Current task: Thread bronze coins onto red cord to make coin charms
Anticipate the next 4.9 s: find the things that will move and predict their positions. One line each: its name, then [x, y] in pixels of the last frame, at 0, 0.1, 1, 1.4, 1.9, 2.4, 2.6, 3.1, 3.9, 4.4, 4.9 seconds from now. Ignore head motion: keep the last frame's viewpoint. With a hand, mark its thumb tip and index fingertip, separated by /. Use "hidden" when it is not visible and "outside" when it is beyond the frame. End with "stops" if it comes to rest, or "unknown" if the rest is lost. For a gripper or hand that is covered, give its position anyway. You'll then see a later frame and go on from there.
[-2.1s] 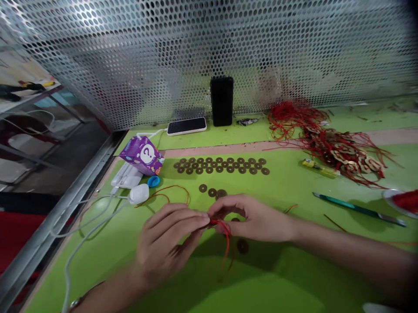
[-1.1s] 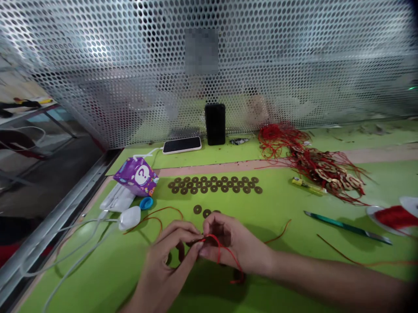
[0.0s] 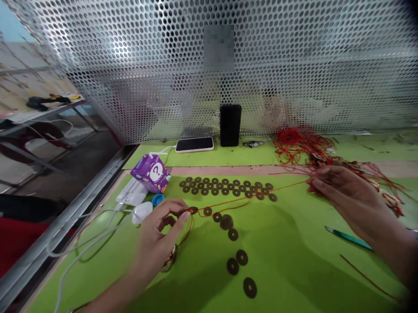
red cord with threaded bronze coins: [193, 210] [193, 212] [205, 222] [207, 226] [207, 228] [206, 230] [226, 221] [235, 248] [236, 255] stops
left hand: [187, 214]/[187, 218] [188, 214]/[188, 218] [200, 227]/[204, 215] [206, 232]/[211, 219] [206, 233]/[210, 221] [205, 235]/[208, 225] [204, 191]/[204, 181] [193, 148]/[187, 143] unknown
right hand: [312, 180]/[314, 176] [309, 181]/[310, 175] [215, 226]/[214, 231] [215, 230]/[213, 232] [215, 234]/[209, 225] [213, 236]/[209, 229] [233, 228]/[227, 222] [244, 258]/[236, 249] [241, 261]/[234, 257] [240, 261]/[232, 254] [240, 267]/[231, 253]

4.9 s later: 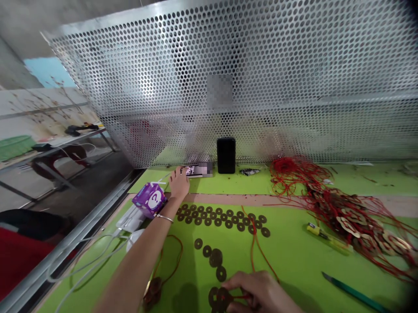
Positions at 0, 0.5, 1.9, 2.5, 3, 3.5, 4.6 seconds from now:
red cord with threaded bronze coins: [223, 297] [223, 279] outside [214, 312] outside [202, 293] [187, 288]
left hand: [190, 176]/[187, 170] [216, 194]/[219, 192] outside outside outside [222, 301]/[217, 300] [204, 288]/[198, 298]
right hand: outside/[220, 297] [229, 291]/[225, 280] outside outside/[228, 312] outside outside/[253, 302] [278, 302]/[273, 309]

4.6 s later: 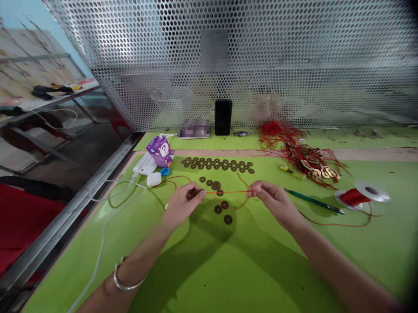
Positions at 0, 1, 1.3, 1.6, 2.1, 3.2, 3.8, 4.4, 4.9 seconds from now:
red cord with threaded bronze coins: [197, 192] [200, 214] [197, 215] [203, 222] stops
left hand: [208, 192]/[204, 199] [207, 213]/[204, 220] [199, 215]/[201, 220] [207, 224]/[209, 228] [207, 223]/[208, 227] [205, 217]/[206, 224] [204, 216]/[204, 224] [203, 217]/[203, 225] [207, 216]/[206, 224]
right hand: [253, 188]/[250, 196] [229, 218]/[228, 212] [230, 225]/[226, 218] [231, 222]/[227, 220] [231, 223]/[229, 221] [228, 218]/[225, 217] [227, 221]/[220, 217] stops

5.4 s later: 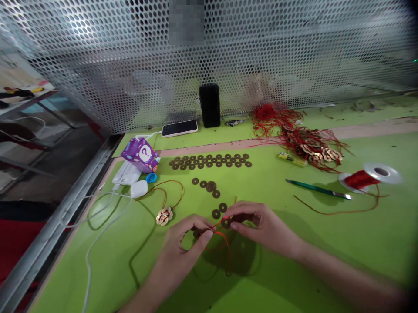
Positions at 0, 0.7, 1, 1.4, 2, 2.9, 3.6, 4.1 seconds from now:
red cord with threaded bronze coins: [206, 231] [213, 233] [215, 233] [213, 232] [211, 231] [200, 224] [202, 226] [211, 234]
bronze coin: [226, 223] [224, 229] [223, 232] [220, 230] [218, 228] hidden hidden hidden
left hand: [210, 231]/[211, 239] [217, 238]/[217, 247] [219, 237]/[219, 245] [215, 235]/[213, 241] [213, 232]/[212, 238] [209, 223]/[206, 231] [212, 224]/[204, 234] [218, 232]/[210, 241]
right hand: [229, 226]/[220, 222] [229, 236]/[218, 228] [229, 241]/[217, 233] [238, 223]/[229, 220] [250, 204]/[239, 205] [237, 212]/[244, 223] [291, 218]/[285, 233] [220, 255]/[224, 239]

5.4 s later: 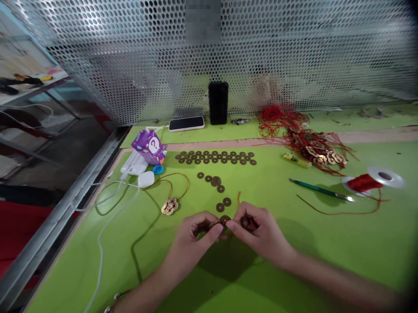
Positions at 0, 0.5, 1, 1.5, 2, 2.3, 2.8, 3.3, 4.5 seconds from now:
red cord with threaded bronze coins: [220, 225] [218, 224] [221, 228] [222, 228] [224, 226] [223, 227] [221, 229] [212, 222] [209, 226]
left hand: [224, 227]/[222, 235] [220, 226]/[222, 225] [227, 235]/[231, 220] [229, 242]/[229, 211] [228, 238]/[222, 223] [229, 237]/[228, 221] [234, 248]/[229, 217] [219, 221]/[219, 224] [216, 229]/[217, 232]
right hand: [225, 224]/[236, 231] [224, 227]/[230, 234] [225, 232]/[230, 237] [232, 229]/[236, 236] [233, 229]/[237, 236] [231, 231]/[234, 238] [229, 234]/[233, 241] [238, 222]/[237, 226] [248, 196]/[243, 199]

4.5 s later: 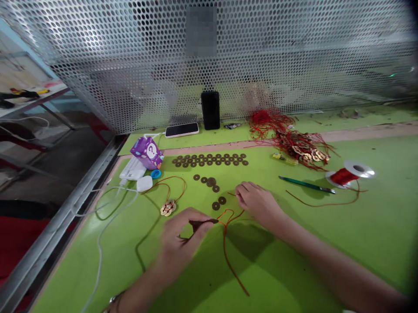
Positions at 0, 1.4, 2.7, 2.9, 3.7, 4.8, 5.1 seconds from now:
left hand: [210, 223]/[211, 224] [218, 223]/[213, 229] stops
right hand: [241, 194]/[237, 198] [226, 211]/[221, 211] [223, 214]/[219, 214] [222, 217]/[218, 217] [221, 215]/[218, 215] [222, 227]/[213, 214] [222, 228]/[211, 222]

